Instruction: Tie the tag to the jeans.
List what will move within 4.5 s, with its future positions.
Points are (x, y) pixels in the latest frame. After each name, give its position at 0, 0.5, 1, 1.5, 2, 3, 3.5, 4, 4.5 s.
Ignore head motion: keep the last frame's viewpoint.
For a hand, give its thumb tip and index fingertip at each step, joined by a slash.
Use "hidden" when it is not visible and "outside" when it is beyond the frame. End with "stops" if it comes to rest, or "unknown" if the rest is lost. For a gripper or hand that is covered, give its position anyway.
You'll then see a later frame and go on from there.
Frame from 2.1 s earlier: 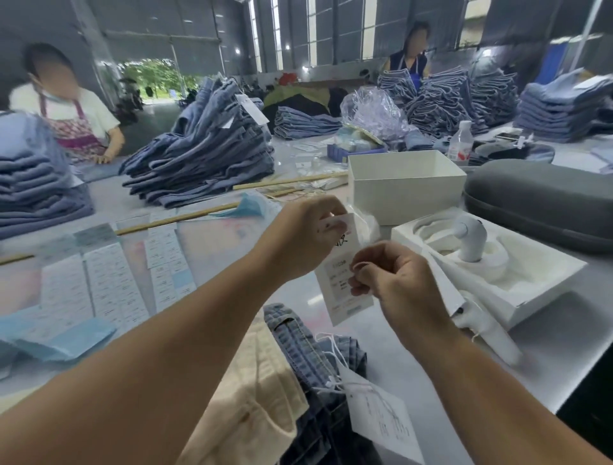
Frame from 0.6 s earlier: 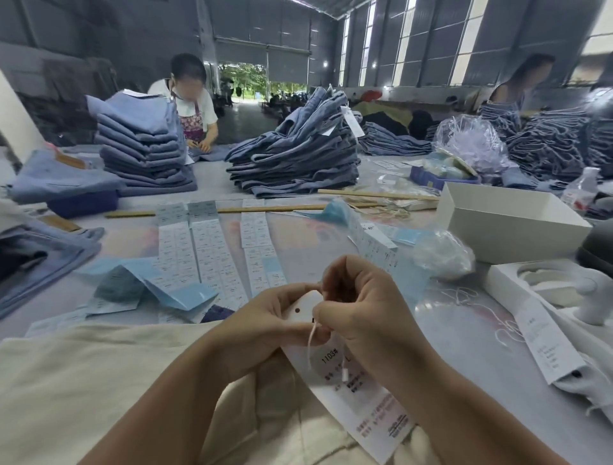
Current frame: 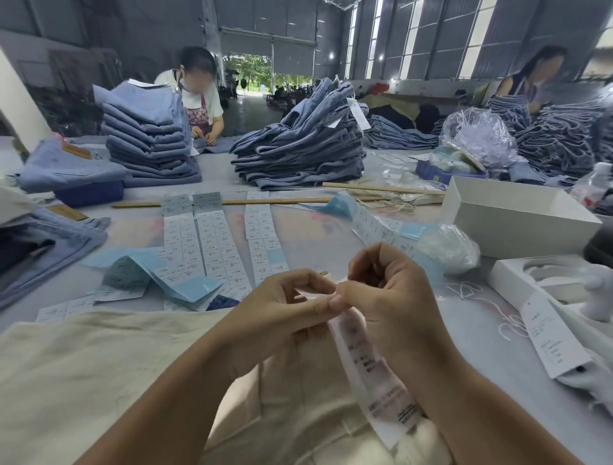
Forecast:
white paper hang tag: (369, 369) (373, 358) (372, 364) (380, 343) (369, 343) (354, 356) (379, 354) (395, 367) (389, 408)
white tag string: (356, 334) (390, 331) (372, 292) hidden hidden hidden (361, 286) (380, 288) hidden
left hand: (352, 309)/(345, 303) (359, 263)/(361, 288) (354, 267)/(366, 298) (349, 261)/(361, 277) (329, 309)/(326, 286) (299, 318)/(313, 324) (332, 306)/(343, 305) (363, 286)/(365, 299) (355, 314)/(376, 326)
right hand: (338, 287)/(350, 281) (348, 282)/(365, 277) (347, 292)/(366, 298) (380, 263)/(378, 281) (352, 274)/(353, 293) (337, 303)/(341, 329) (373, 290)/(379, 318) (379, 290)/(396, 324) (387, 315)/(403, 341)

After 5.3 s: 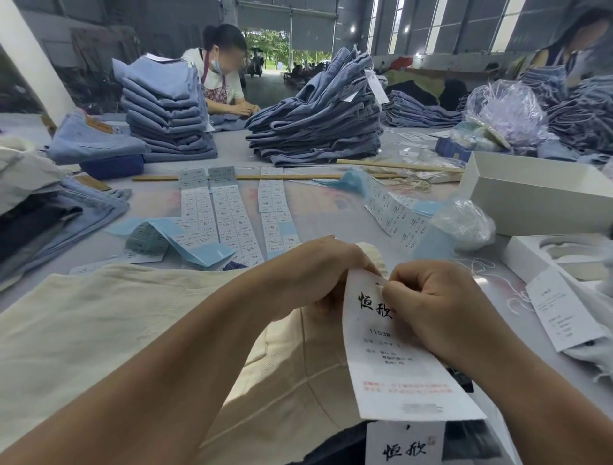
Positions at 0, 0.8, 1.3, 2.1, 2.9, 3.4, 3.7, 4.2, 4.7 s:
white paper hang tag: (395, 350) (446, 336) (442, 350) (501, 406) (557, 418) (548, 416) (546, 414) (493, 415) (456, 392)
white tag string: hidden (371, 269) (385, 252) (387, 330) (372, 336) (371, 331) (370, 334) (387, 332) (400, 319)
left hand: (366, 267)/(372, 290) (364, 265)/(371, 273) (372, 249)/(380, 260) (378, 330)/(369, 337) (371, 322)/(370, 333) (358, 324)/(390, 328) (368, 328)/(379, 334) (359, 309)/(344, 324) (372, 268)/(367, 303)
right hand: (385, 284)/(403, 309) (405, 261)/(376, 269) (380, 251)/(390, 290) (395, 333)/(403, 354) (369, 351)/(390, 377) (378, 346)/(415, 377) (373, 339)/(409, 368) (399, 338)/(388, 322) (413, 344)/(381, 324)

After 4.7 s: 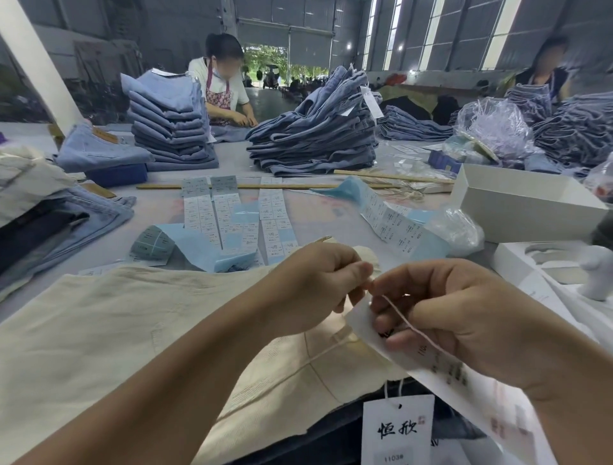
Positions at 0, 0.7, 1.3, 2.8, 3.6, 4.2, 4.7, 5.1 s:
white paper hang tag: (441, 369) (424, 349) hidden (404, 344) (390, 330) (399, 302) (407, 280) (407, 281)
white tag string: (393, 309) (358, 292) (354, 311) (387, 330) (368, 309) (347, 300) (336, 321) (332, 319)
left hand: (367, 265)/(363, 295) (342, 258)/(345, 270) (361, 269)/(362, 298) (380, 298)/(386, 314) (380, 313)/(378, 318) (344, 286)/(357, 293) (341, 323)/(355, 310) (314, 308)/(347, 294)
right hand: (404, 331)/(376, 310) (358, 291)/(360, 299) (358, 327)/(357, 315) (384, 313)/(398, 294) (376, 280)/(396, 276) (346, 297)/(334, 285) (339, 307)/(339, 316) (340, 302)/(337, 310)

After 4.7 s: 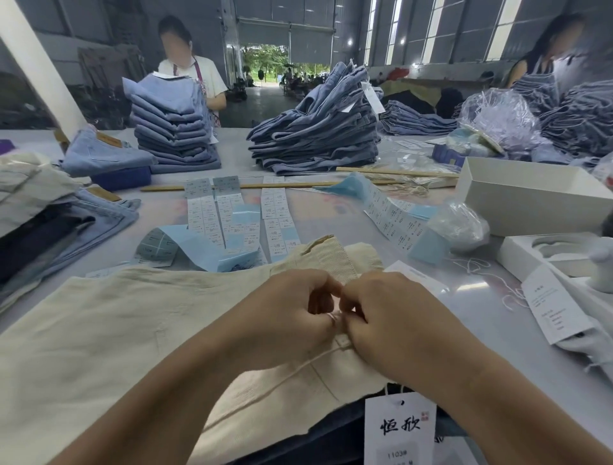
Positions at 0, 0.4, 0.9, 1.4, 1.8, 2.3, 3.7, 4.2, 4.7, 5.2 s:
white paper hang tag: (407, 276) (407, 277) (400, 273) (397, 274) (395, 270) hidden (387, 303) (384, 298) (386, 297) (381, 302)
white tag string: (336, 318) (332, 316) (327, 309) (335, 325) (336, 331) (355, 303) (384, 291) (382, 294) (387, 292) (386, 297)
left hand: (341, 320)/(356, 307) (315, 306)/(347, 291) (319, 301)/(328, 282) (327, 310)/(326, 317) (316, 331)/(330, 330) (356, 270)/(363, 274) (388, 300)/(387, 310) (389, 299)/(384, 312) (394, 293)/(388, 307) (388, 296)/(390, 300)
right hand: (339, 304)/(339, 313) (340, 299)/(337, 308) (333, 301)/(323, 308) (345, 301)/(334, 300) (356, 301)/(353, 314) (366, 267)/(364, 282) (392, 291)/(394, 302) (387, 291)/(392, 308) (391, 292)/(394, 307) (391, 305)/(401, 323)

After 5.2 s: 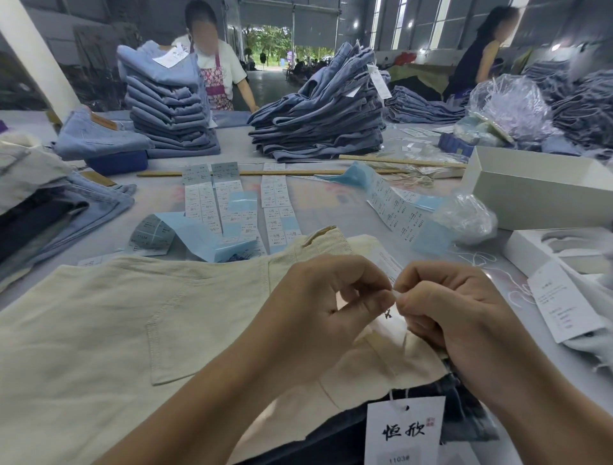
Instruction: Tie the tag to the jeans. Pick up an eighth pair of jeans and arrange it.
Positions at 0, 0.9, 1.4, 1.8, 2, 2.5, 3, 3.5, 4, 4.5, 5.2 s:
white paper hang tag: (388, 302) (368, 281) (366, 262) hidden hidden hidden hidden hidden hidden hidden hidden
white tag string: (395, 296) (353, 298) (353, 298) hidden hidden hidden hidden hidden hidden hidden hidden
grey-green jeans: (27, 175) (27, 175) (27, 175) (27, 175) (27, 175) (27, 175) outside outside outside (184, 303) (175, 339)
left hand: (396, 295)/(398, 300) (381, 327)/(352, 270) (360, 358)/(369, 288) (253, 353)/(255, 298) (157, 337)/(150, 307) outside outside outside outside (143, 276)/(137, 284) (107, 325)/(77, 330)
right hand: (399, 305)/(409, 325) (396, 277)/(384, 269) (359, 312)/(378, 305) (221, 281)/(221, 196) unknown

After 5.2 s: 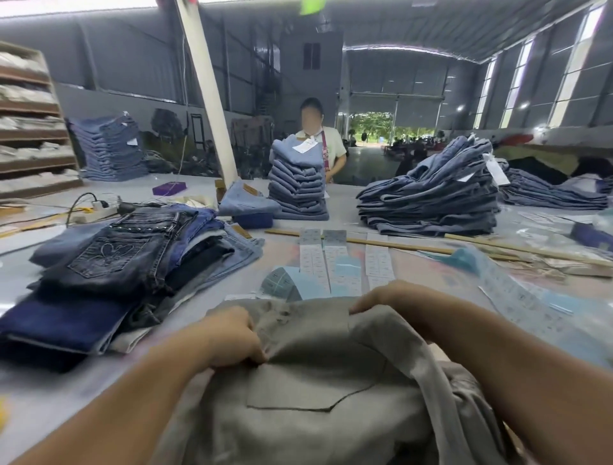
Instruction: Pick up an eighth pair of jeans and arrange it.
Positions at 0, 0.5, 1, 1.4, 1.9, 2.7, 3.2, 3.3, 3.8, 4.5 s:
grey-green jeans: (326, 383) (305, 388) (292, 372) (346, 364) (331, 390) (305, 365) (289, 432) (288, 420) (238, 390) (265, 397)
left hand: (263, 355)/(247, 354) (246, 350)/(196, 339) (225, 320)/(214, 321) (331, 288)/(316, 277) (266, 445)/(316, 398) (215, 303)/(250, 294) (217, 332)/(213, 347) (225, 329)/(226, 340) (168, 284)/(183, 270) (157, 333)/(153, 330)
right hand: (347, 312)/(357, 314) (333, 307)/(337, 297) (312, 301)/(334, 276) (387, 295)/(418, 266) (398, 318)/(358, 277) (307, 404)/(295, 389) (204, 401)/(220, 392) (222, 332)/(242, 337) (220, 287)/(232, 283) (235, 309)/(254, 288)

